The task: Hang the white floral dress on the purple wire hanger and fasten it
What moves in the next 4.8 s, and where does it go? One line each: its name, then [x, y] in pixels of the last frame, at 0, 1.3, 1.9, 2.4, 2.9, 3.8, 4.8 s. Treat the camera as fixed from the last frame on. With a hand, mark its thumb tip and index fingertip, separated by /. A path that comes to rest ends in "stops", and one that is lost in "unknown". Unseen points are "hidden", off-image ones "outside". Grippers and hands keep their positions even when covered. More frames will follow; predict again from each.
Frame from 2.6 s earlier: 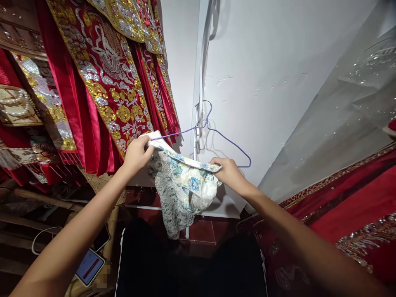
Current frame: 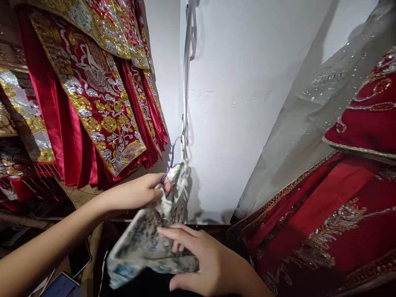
white floral dress: [156, 227] [185, 193] [184, 189] [185, 192] [187, 191] [184, 189] [190, 189]
purple wire hanger: [170, 165] [186, 143] [177, 144] [177, 144] [177, 144] [177, 144] [182, 144]
left hand: [163, 188]/[171, 185] [178, 144]/[177, 146] [179, 207]/[179, 198] [181, 210]/[183, 211] [185, 203]/[186, 207] [187, 158]/[187, 161] [179, 177]/[173, 171]

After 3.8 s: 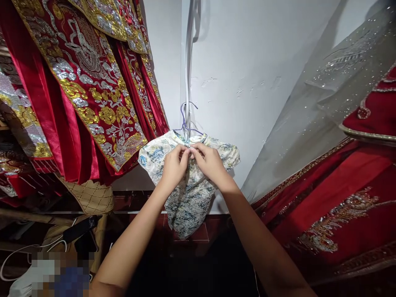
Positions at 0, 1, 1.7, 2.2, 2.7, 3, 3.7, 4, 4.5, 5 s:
white floral dress: [189, 183] [195, 182] [189, 196] [168, 219] [183, 226] [189, 207] [190, 194] [182, 185] [198, 187] [193, 193]
purple wire hanger: [187, 130] [189, 136] [198, 139] [182, 139] [182, 139] [182, 139] [199, 141] [195, 139] [190, 132] [188, 130]
left hand: [191, 151]/[192, 155] [182, 171]/[176, 165] [154, 153]/[154, 154] [171, 185]/[176, 180] [184, 194]/[190, 177] [174, 207]/[166, 215] [158, 179]/[158, 179] [159, 143]/[163, 140] [158, 135]/[158, 134] [177, 129]/[171, 134]
right hand: [193, 151]/[187, 151] [236, 144]/[231, 145] [231, 189]/[234, 195] [184, 182]/[173, 194] [181, 207]/[173, 201] [195, 161]/[193, 149] [222, 159]/[223, 163] [210, 169]/[205, 158] [233, 143]/[230, 151] [254, 150]/[235, 147]

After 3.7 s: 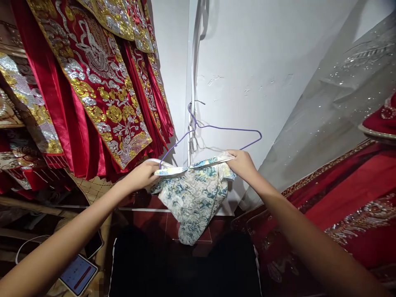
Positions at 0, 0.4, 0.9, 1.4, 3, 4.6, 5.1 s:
white floral dress: [194, 194] [186, 185] [202, 187] [197, 193] [198, 166] [199, 191] [198, 185]
purple wire hanger: [204, 140] [200, 138] [195, 131] [193, 129] [191, 111] [194, 135] [198, 136]
left hand: [162, 177]/[162, 177] [164, 142]/[168, 139] [163, 133]/[163, 133] [182, 128]/[175, 133] [190, 107]/[187, 111] [192, 178]/[187, 183] [181, 191]/[185, 200]
right hand: [228, 160]/[228, 163] [215, 170]/[210, 158] [240, 144]/[236, 151] [262, 151]/[241, 148] [220, 118]/[210, 103] [241, 146]/[236, 147] [232, 172]/[244, 162]

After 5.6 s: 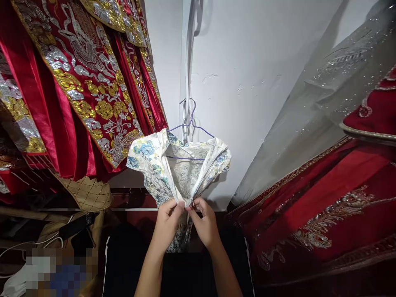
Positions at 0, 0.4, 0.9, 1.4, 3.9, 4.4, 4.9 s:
white floral dress: [184, 181] [190, 183] [194, 185] [191, 182] [201, 198] [185, 206] [198, 217]
purple wire hanger: [189, 135] [189, 135] [189, 135] [189, 135] [213, 133] [185, 137] [185, 137]
left hand: [184, 203]/[189, 212] [192, 205]/[190, 203] [195, 207]/[193, 211] [188, 193]/[189, 200] [165, 162]/[166, 164] [191, 216]/[198, 208] [190, 213]/[194, 190]
right hand: [188, 208]/[190, 211] [189, 214]/[194, 221] [190, 214]/[199, 221] [190, 216]/[197, 221] [240, 184]/[241, 192] unknown

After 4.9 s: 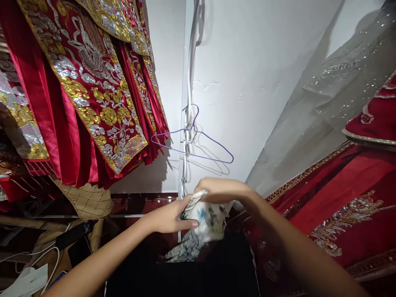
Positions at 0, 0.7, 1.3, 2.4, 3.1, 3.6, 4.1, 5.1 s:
white floral dress: [204, 224] [195, 206] [198, 190] [194, 199] [195, 190] [200, 187] [196, 193] [174, 226]
purple wire hanger: [192, 142] [192, 142] [208, 138] [204, 145] [196, 139] [194, 134] [193, 134] [188, 162]
left hand: [195, 220]/[198, 196] [170, 206]/[169, 215] [157, 162]/[156, 161] [169, 137]/[169, 143] [162, 137]/[151, 149] [181, 134]/[178, 146] [163, 132]/[162, 139] [186, 192]/[193, 188]
right hand: [203, 200]/[199, 204] [228, 164]/[224, 166] [240, 158]/[239, 164] [236, 171]/[234, 152] [234, 158]/[234, 154] unknown

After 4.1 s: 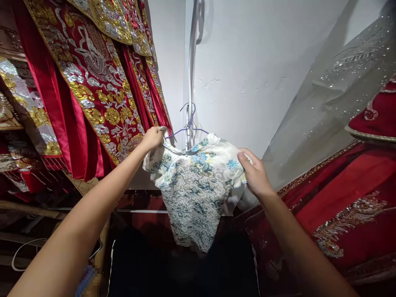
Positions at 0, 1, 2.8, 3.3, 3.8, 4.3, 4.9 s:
white floral dress: [194, 190] [168, 218] [184, 183] [188, 183] [190, 183] [187, 182] [186, 180]
purple wire hanger: [192, 133] [179, 159] [185, 137] stops
left hand: [164, 131]/[163, 137] [181, 187]/[188, 184] [166, 172]/[171, 167] [186, 208]/[188, 203] [183, 208]/[183, 209] [185, 209]/[187, 210] [187, 210]/[188, 214]
right hand: [239, 154]/[229, 153] [163, 281]/[160, 229] [187, 199]/[185, 210] unknown

